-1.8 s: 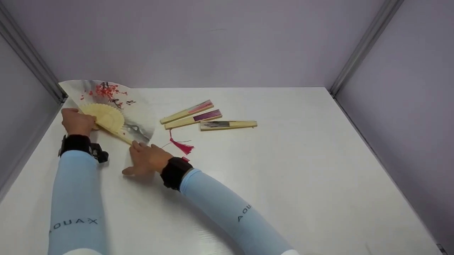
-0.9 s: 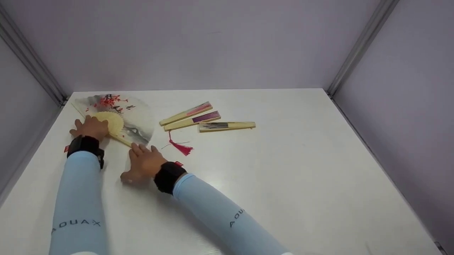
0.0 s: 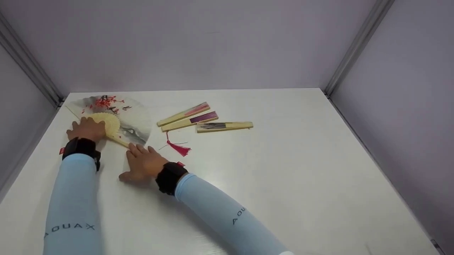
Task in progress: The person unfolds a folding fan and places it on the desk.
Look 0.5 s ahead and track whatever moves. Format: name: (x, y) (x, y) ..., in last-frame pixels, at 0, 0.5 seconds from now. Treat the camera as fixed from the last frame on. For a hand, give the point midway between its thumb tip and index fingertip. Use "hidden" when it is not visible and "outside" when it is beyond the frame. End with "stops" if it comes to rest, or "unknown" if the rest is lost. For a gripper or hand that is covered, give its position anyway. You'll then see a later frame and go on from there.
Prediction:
left hand: (99, 121) (103, 113)
right hand: (125, 162) (136, 153)

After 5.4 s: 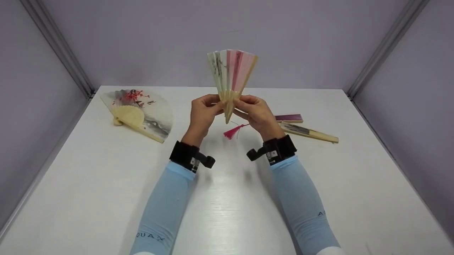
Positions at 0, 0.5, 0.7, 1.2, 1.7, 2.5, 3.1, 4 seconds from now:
pink and white folding fan: (231, 84) (228, 81) (226, 80) (226, 78) (224, 71) (224, 70) (214, 68) (210, 66)
left hand: (227, 98) (223, 100) (220, 99) (217, 96) (212, 94) (216, 95) (206, 92) (202, 87)
right hand: (236, 99) (237, 99) (239, 99) (241, 96) (245, 93) (245, 93) (236, 105) (248, 98)

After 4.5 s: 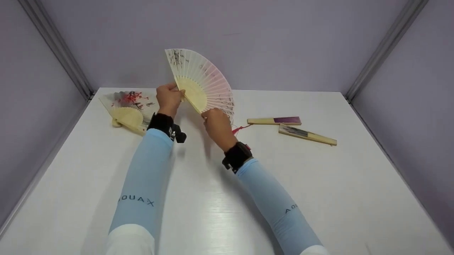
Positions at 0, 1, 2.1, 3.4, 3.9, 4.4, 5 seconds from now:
pink and white folding fan: (200, 84) (201, 114) (201, 115) (197, 116) stops
white folding fan with butterflies and flowers: (307, 135) (307, 135) (307, 135) (307, 135) (307, 135) (329, 144) (284, 144)
purple folding fan with pink tassel: (274, 121) (274, 121) (274, 121) (274, 121) (279, 122) (302, 123) (301, 123)
left hand: (183, 88) (184, 111) (188, 112) (199, 108) (258, 142) (263, 144) (259, 142)
right hand: (205, 119) (201, 137) (191, 146) unknown

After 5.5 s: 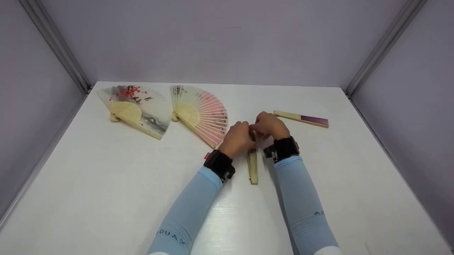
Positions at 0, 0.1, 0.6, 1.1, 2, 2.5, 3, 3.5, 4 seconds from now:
white folding fan with butterflies and flowers: (253, 156) (252, 156) (244, 155) (243, 153) (235, 94) (237, 87) (233, 84) (229, 78) (224, 67)
purple folding fan with pink tassel: (301, 118) (300, 118) (318, 119) stops
left hand: (254, 138) (253, 139) (248, 143) (241, 142) (238, 102) (238, 100) (231, 97) (223, 95) (211, 88)
right hand: (257, 129) (262, 123) (287, 121) (253, 136) (238, 85) (239, 97) (237, 95) (242, 95) (249, 88)

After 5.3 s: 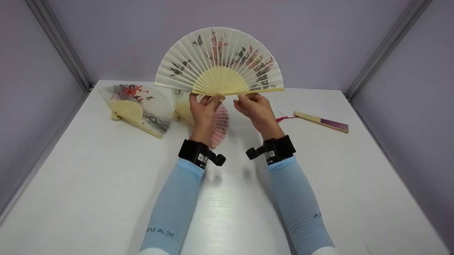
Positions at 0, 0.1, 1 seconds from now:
white folding fan with butterflies and flowers: (219, 63) (219, 63) (232, 72)
right hand: (241, 96) (239, 105) (252, 109)

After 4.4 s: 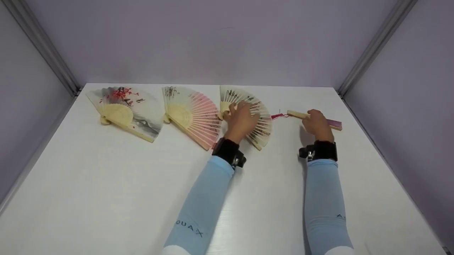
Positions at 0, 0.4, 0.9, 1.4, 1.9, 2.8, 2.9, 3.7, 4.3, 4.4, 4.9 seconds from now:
purple folding fan with pink tassel: (314, 126) (315, 131) (296, 145) (287, 144) (279, 133) (283, 87) (276, 85) (227, 86) (226, 84) stops
left hand: (255, 110) (284, 135) (289, 146) (283, 150) (280, 133) (269, 100) (264, 100) (228, 96) (224, 94) (224, 94) (220, 94)

